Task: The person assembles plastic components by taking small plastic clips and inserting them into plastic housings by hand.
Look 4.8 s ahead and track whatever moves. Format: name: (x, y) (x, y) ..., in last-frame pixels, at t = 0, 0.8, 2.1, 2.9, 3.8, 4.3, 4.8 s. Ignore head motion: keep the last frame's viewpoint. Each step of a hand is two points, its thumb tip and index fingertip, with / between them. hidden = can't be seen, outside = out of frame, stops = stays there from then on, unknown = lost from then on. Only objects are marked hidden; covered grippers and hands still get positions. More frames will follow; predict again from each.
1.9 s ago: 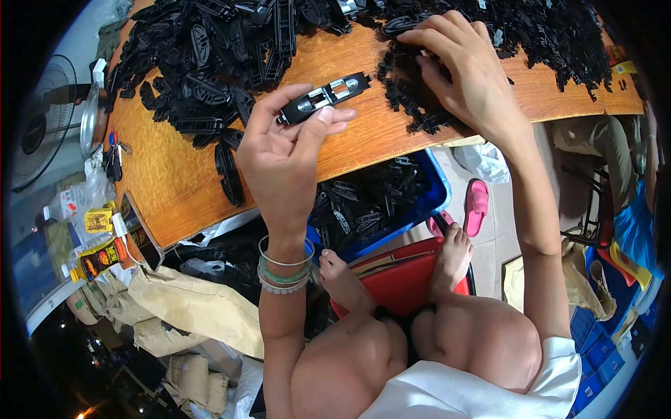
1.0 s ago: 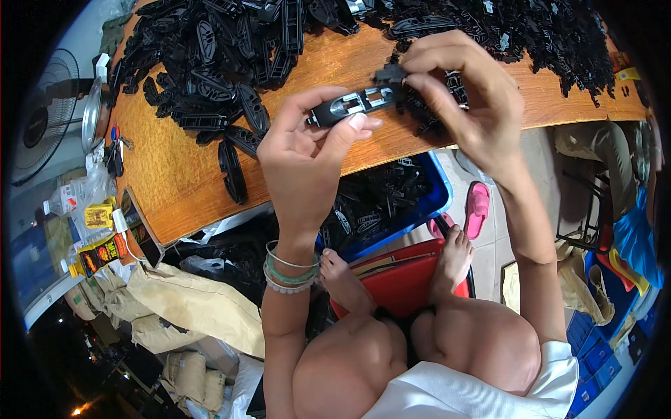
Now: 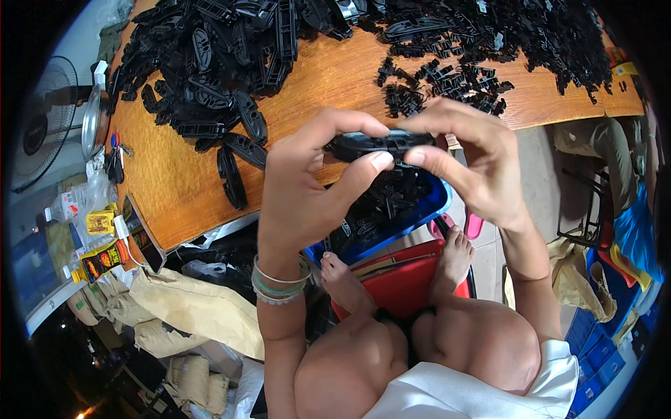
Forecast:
black oval plastic housing: (417, 28) (381, 13) (362, 130) hidden hidden hidden hidden
black oval plastic housing: hidden hidden (326, 60) (327, 69) (345, 105) hidden hidden
small black plastic clip: hidden hidden hidden (410, 29) (370, 91) hidden hidden
left hand: (368, 153)/(366, 125) (376, 42)/(367, 22) (361, 144)/(359, 116) (313, 77)/(325, 50) (364, 115)/(354, 89) (308, 47)/(299, 32) (304, 52)/(285, 28)
right hand: (408, 157)/(404, 130) (418, 52)/(416, 46) (396, 140)/(392, 106) (434, 36)/(434, 30) (395, 97)/(386, 79) (405, 218)/(401, 208) (410, 75)/(416, 68)

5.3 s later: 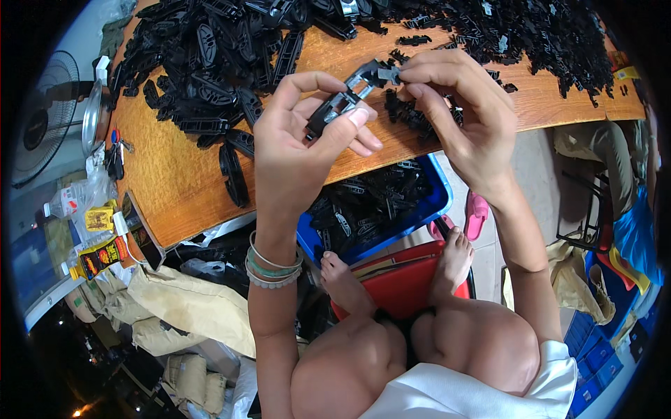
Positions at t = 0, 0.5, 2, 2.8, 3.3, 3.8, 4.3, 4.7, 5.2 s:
black oval plastic housing: (344, 100) (359, 120) hidden hidden hidden hidden hidden hidden hidden
black oval plastic housing: (287, 57) (287, 57) (344, 95) (372, 120) (376, 131) (374, 150) hidden hidden hidden
black oval plastic housing: hidden hidden hidden (347, 8) (347, 8) (347, 8) (344, 6) (338, 10) (376, 112)
small black plastic clip: (388, 74) (369, 112) hidden hidden hidden hidden hidden hidden hidden
small black plastic clip: hidden hidden (394, 68) (387, 109) (399, 124) hidden hidden hidden hidden
small black plastic clip: (413, 40) (413, 40) (413, 40) (413, 40) (413, 40) (413, 40) (413, 40) (425, 27) (384, 104)
left hand: (356, 110)/(341, 85) (372, 130)/(366, 104) (344, 105)/(333, 71) (388, 140)/(371, 96) (383, 146)/(380, 115) (373, 165)/(379, 135) (350, 13)/(326, 7) (338, 33)/(311, 24) (389, 128)/(376, 97)
right hand: (416, 85)/(405, 70) (404, 119)/(390, 106) (415, 65)/(401, 47) (418, 110)/(412, 93) (420, 124)/(421, 115) (405, 155)/(403, 128) (422, 129)/(417, 125) (432, 35)/(429, 23) (408, 105)/(405, 95)

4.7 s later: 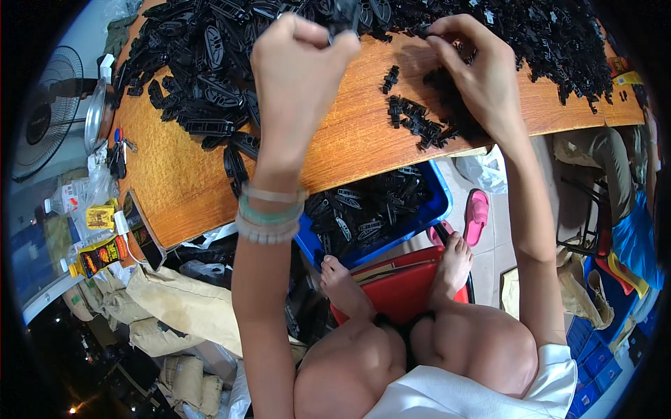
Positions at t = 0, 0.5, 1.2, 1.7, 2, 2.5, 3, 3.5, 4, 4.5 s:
black oval plastic housing: (344, 17) (380, 118) (373, 226) hidden hidden hidden hidden hidden hidden hidden
black oval plastic housing: (247, 146) (247, 146) (247, 146) (252, 161) (313, 158) (363, 171) (354, 189) hidden hidden hidden
black oval plastic housing: (235, 171) (235, 171) (235, 171) (235, 171) (235, 171) (235, 171) (235, 171) (235, 171) (273, 172) (332, 177)
small black plastic clip: (428, 35) (387, 110) hidden hidden hidden hidden hidden hidden hidden hidden
small black plastic clip: (390, 80) (390, 80) (390, 80) (381, 78) (396, 97) (370, 158) (370, 178) hidden hidden hidden
small black plastic clip: hidden hidden hidden hidden hidden hidden hidden hidden (422, 70) (388, 132)
left hand: (343, 39)/(317, 30) (391, 134)/(380, 103) (328, 194)/(327, 178) (271, 157)/(249, 154) (296, 172)/(288, 150) (351, 183)/(338, 148) (369, 199)/(357, 175) (254, 177)/(237, 170) (274, 178)/(256, 167) (352, 187)/(337, 154)
right hand: (435, 42)/(432, 30) (410, 112)/(408, 102) (398, 221)/(393, 207) (392, 74)/(373, 64) (412, 88)/(389, 69) (396, 160)/(388, 143) (395, 185)/(386, 166) (396, 210)/(384, 193) (433, 82)/(436, 71) (413, 144)/(408, 128)

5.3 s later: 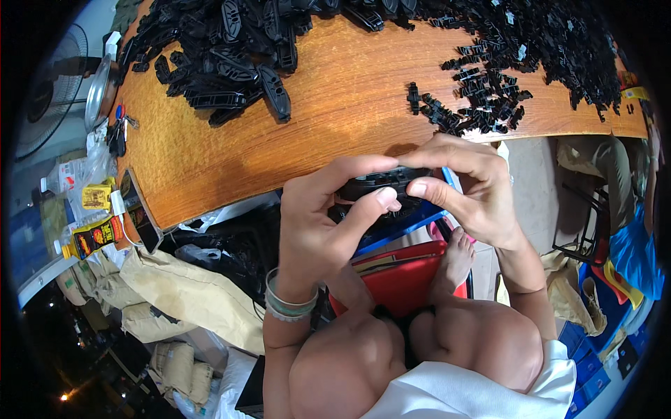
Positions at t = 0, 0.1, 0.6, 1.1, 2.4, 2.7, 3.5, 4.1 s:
black oval plastic housing: (383, 183) (382, 228) hidden hidden hidden hidden hidden hidden
black oval plastic housing: (275, 93) (275, 93) (286, 97) (365, 128) (375, 220) hidden hidden hidden
black oval plastic housing: (217, 101) (217, 101) (217, 101) (217, 101) (217, 101) (217, 106) (360, 124) (361, 144)
small black plastic clip: hidden hidden (423, 96) (402, 107) hidden hidden hidden hidden
small black plastic clip: hidden hidden hidden hidden (413, 96) (413, 96) (388, 107) (385, 143)
left hand: (384, 194)/(387, 171) (329, 148)/(320, 131) (283, 114)/(280, 100) (368, 152)/(353, 115) (295, 149)/(301, 118) (209, 120)/(205, 95) (373, 149)/(356, 120) (377, 158)/(368, 133)
right hand: (411, 189)/(406, 167) (409, 218)/(400, 205) (429, 91)/(431, 80) (420, 111)/(411, 90) (407, 221)/(406, 207) (423, 127)/(420, 114) (413, 118)/(401, 101) (406, 144)/(403, 124)

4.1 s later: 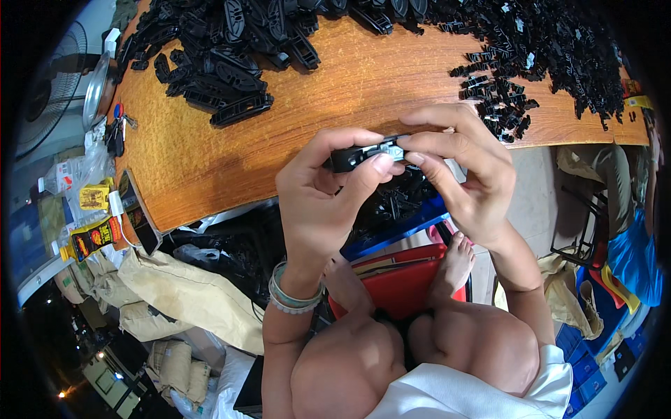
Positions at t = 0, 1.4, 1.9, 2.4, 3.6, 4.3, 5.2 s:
black oval plastic housing: (242, 109) (315, 117) (330, 131) (365, 146) hidden hidden hidden
black oval plastic housing: hidden (245, 90) (245, 90) (245, 90) (248, 91) (368, 133) (363, 149)
small black plastic clip: hidden hidden (453, 83) (428, 121) hidden hidden hidden
small black plastic clip: hidden hidden (418, 96) (418, 96) (418, 96) (392, 106) hidden
left hand: (385, 165)/(376, 139) (308, 123)/(301, 109) (337, 143)/(314, 119) (362, 157)/(353, 129) (244, 102)/(250, 74) (378, 144)/(353, 122) (367, 163)/(365, 136)
right hand: (414, 152)/(412, 132) (418, 86)/(416, 70) (476, 96)/(467, 79) (439, 131)/(433, 116) (417, 160)/(409, 146) (411, 128)/(401, 98) (401, 147)/(400, 125)

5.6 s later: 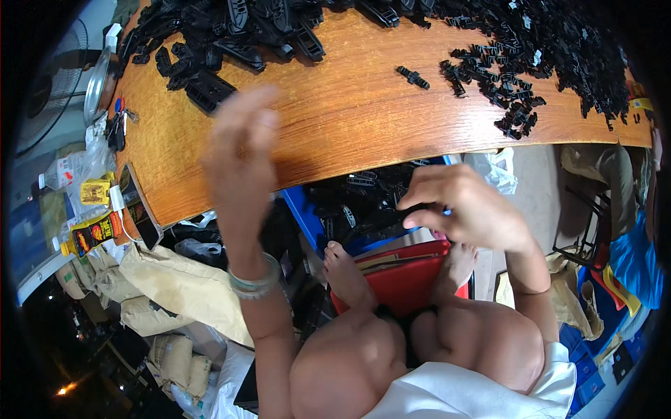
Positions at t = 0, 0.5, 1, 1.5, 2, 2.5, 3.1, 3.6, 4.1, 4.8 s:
black oval plastic housing: (219, 87) (260, 75) (377, 133) (384, 151) hidden hidden hidden hidden hidden hidden
black oval plastic housing: (202, 97) (202, 97) (202, 97) (202, 97) (202, 97) (202, 97) (202, 97) (202, 97) (225, 125) (260, 165)
small black plastic clip: (412, 78) (400, 67) (405, 123) hidden hidden hidden hidden hidden hidden hidden
pile of black plastic housings: (238, 23) (238, 23) (238, 23) (238, 23) (238, 23) (238, 23) outside outside (277, 15) outside
left hand: (267, 120)/(269, 89) (272, 95)/(263, 69) (380, 147)/(377, 111) (385, 161)/(386, 129) (135, 82)/(137, 73) (119, 39)/(120, 34) outside outside outside (267, 173)/(254, 156)
right hand: (413, 222)/(406, 207) (406, 76)/(400, 58) (426, 127)/(423, 106) (410, 154)/(406, 129) (393, 199)/(380, 177) (285, 188)/(251, 140) (295, 185)/(262, 146) (287, 176)/(254, 141) (280, 190)/(258, 166) (513, 92)/(527, 64)

